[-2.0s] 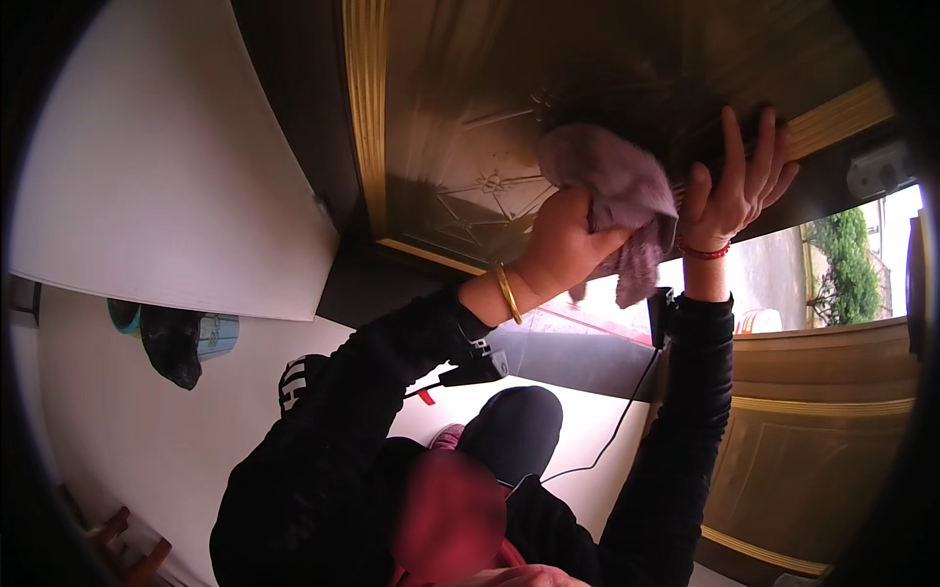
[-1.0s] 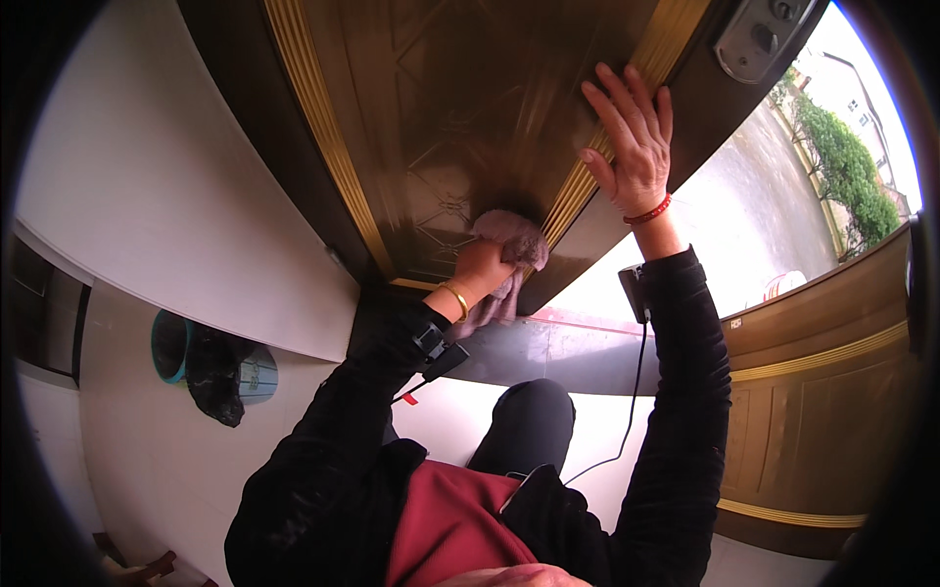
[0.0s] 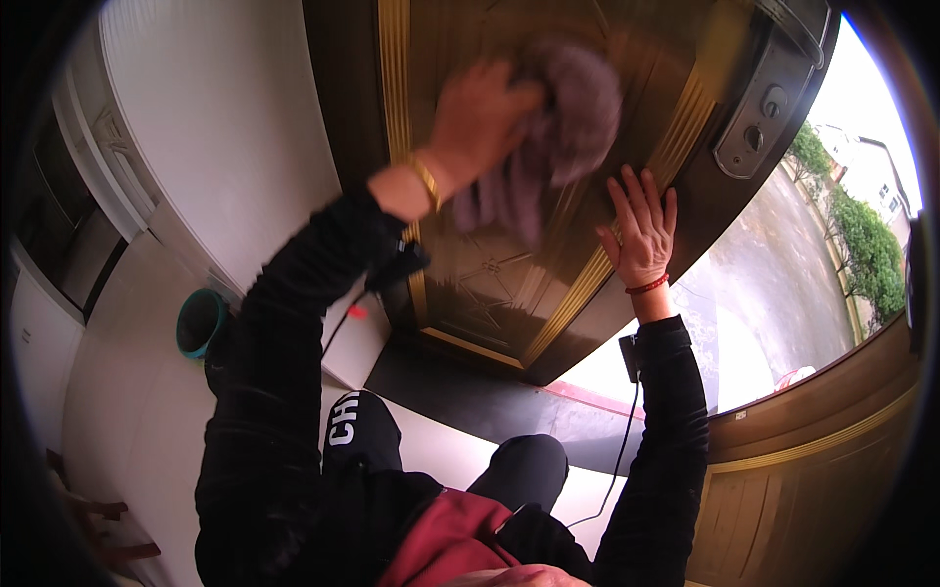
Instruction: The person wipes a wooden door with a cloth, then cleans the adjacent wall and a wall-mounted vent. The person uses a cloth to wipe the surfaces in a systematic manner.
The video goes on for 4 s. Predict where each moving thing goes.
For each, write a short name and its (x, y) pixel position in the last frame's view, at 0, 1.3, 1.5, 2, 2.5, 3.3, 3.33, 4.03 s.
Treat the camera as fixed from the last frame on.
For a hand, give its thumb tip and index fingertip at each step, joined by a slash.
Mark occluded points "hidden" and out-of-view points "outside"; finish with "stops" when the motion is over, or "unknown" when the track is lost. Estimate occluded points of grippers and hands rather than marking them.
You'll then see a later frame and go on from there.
mauve cleaning cloth: (551, 129) (480, 90) (470, 206) (476, 147) (485, 141) (564, 30) (571, 24) (529, 97)
left hand: (521, 122)/(534, 99) (449, 98)/(466, 61) (446, 196)/(466, 178) (444, 149)/(467, 114) (454, 146)/(473, 104) (536, 20)/outside (540, 20)/outside (505, 79)/(526, 33)
right hand: (598, 223)/(612, 179) (614, 170)/(638, 125) (612, 172)/(637, 125) unknown

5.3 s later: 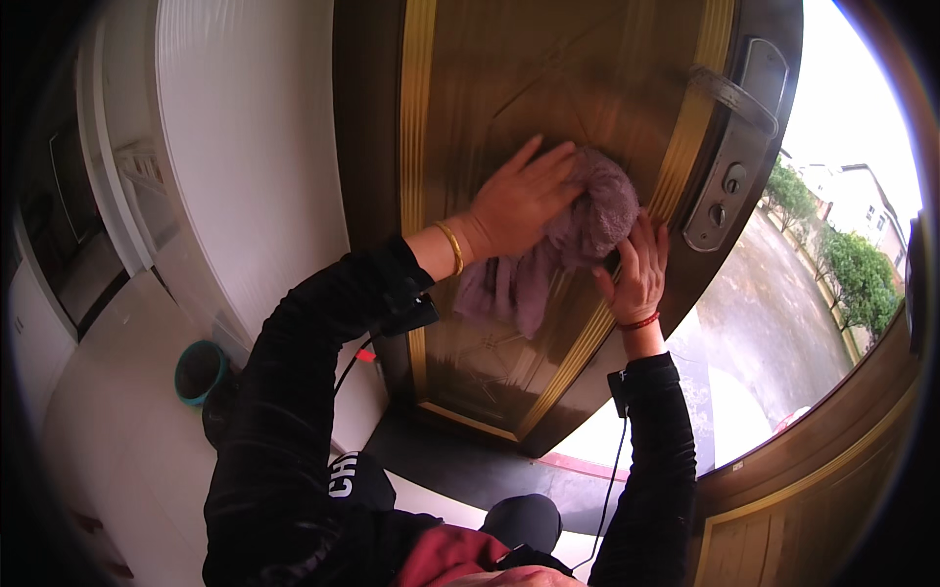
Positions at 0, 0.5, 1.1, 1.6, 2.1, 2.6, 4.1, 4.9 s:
mauve cleaning cloth: (576, 223) (542, 72) (568, 285) (621, 148) (541, 355) (538, 301) (574, 305) (543, 347)
left hand: (548, 209)/(578, 181) outside (574, 270)/(590, 256) (619, 111)/(640, 96) (536, 344)/(557, 335) (523, 289)/(538, 281) (554, 314)/(571, 296) (523, 347)/(535, 335)
right hand: (595, 259)/(618, 228) (604, 254)/(623, 215) (617, 265)/(666, 219) (611, 279)/(667, 223) (599, 274)/(648, 221) (592, 265)/(630, 219) (579, 285)/(627, 221) unknown

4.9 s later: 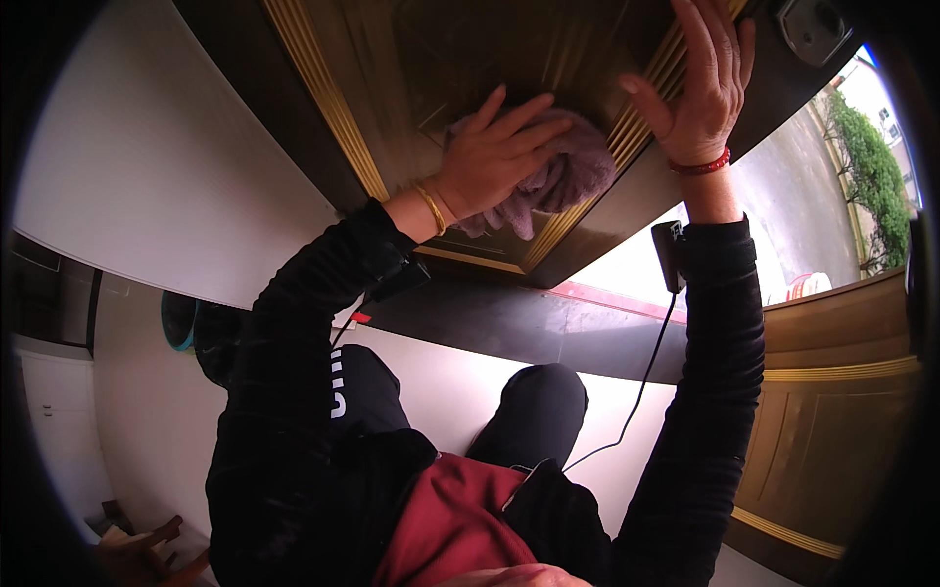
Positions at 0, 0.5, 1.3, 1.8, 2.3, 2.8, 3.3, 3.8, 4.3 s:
mauve cleaning cloth: (555, 173) (548, 177) (531, 209) (465, 277) (448, 241) (634, 127) (656, 115) (571, 226) (673, 124)
left hand: (526, 175)/(542, 157) (520, 173)/(532, 166) (522, 195)/(534, 187) (445, 259)/(455, 241) (441, 226)/(446, 228) (367, 94)/(349, 46) (362, 96)/(353, 53) (359, 94)/(346, 50) (355, 96)/(339, 52)

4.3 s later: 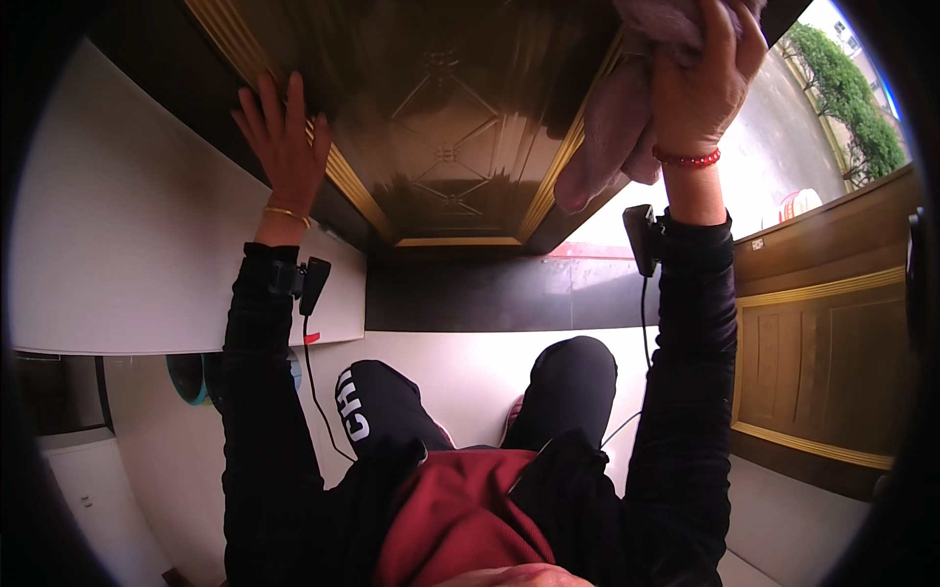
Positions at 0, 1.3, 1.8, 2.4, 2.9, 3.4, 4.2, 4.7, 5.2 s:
mauve cleaning cloth: (639, 81) (441, 213) (503, 246) (484, 257) (390, 246) (410, 239) (272, 150) (335, 204) (396, 256)
left hand: (324, 111)/(300, 73) (310, 127)/(282, 93) (303, 136)/(293, 103) (315, 139)/(303, 101) (323, 139)/(319, 106) (327, 129)/(331, 92) (299, 155)/(222, 96) (362, 201)/(341, 194) (399, 246)/(407, 247)
right hand: (679, 38)/outside (469, 194)/(463, 184) (511, 229)/(504, 226) (485, 233)/(480, 235) (398, 212)/(392, 208) (406, 216)/(409, 213) (261, 84)/(245, 99) (324, 58)/(299, 11) (337, 75)/outside

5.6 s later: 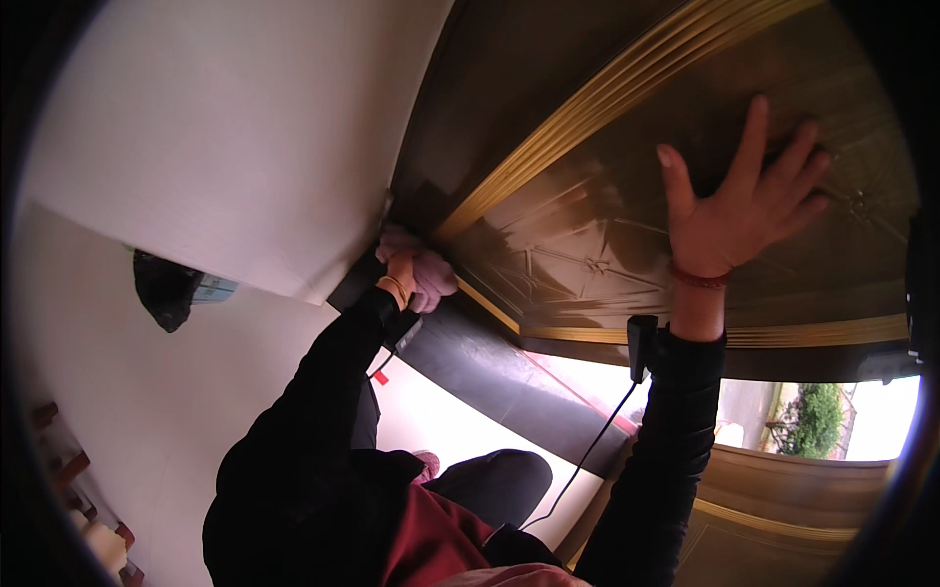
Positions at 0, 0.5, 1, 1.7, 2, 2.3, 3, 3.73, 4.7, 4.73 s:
mauve cleaning cloth: (420, 267) (491, 209) (504, 162) (497, 151) (544, 18) hidden hidden hidden hidden hidden
left hand: (428, 249)/(432, 254) (493, 173)/(497, 158) (526, 187)/(502, 129) (509, 169)/(528, 130) (546, 64)/(543, 40) unknown
right hand: (650, 143)/(748, 93) (665, 139)/(723, 89) (669, 138)/(711, 89) (661, 195)/(689, 132) (671, 246)/(711, 166) (871, 349)/(899, 250) unknown

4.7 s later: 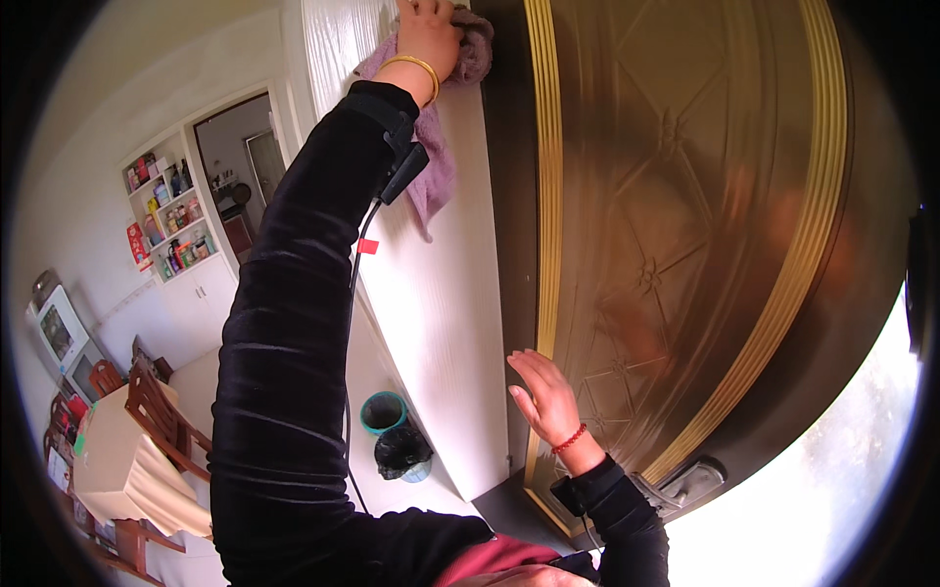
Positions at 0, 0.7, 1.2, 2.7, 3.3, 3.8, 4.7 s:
mauve cleaning cloth: (444, 103) (455, 123) (427, 90) (461, 31) (403, 61) (393, 63) (437, 402)
left hand: (451, 38)/(453, 34) (453, 75)/(447, 74) (422, 21)/(425, 18) (448, 22)/(461, 10) (406, 8)/outside outside (436, 381)/(436, 375)
right hand: (511, 389)/(513, 360) (553, 299)/(559, 273) (548, 300)/(555, 276) (481, 177)/(487, 148) (477, 181)/(482, 165) (490, 158)/(495, 115) (524, 183)/(519, 168)

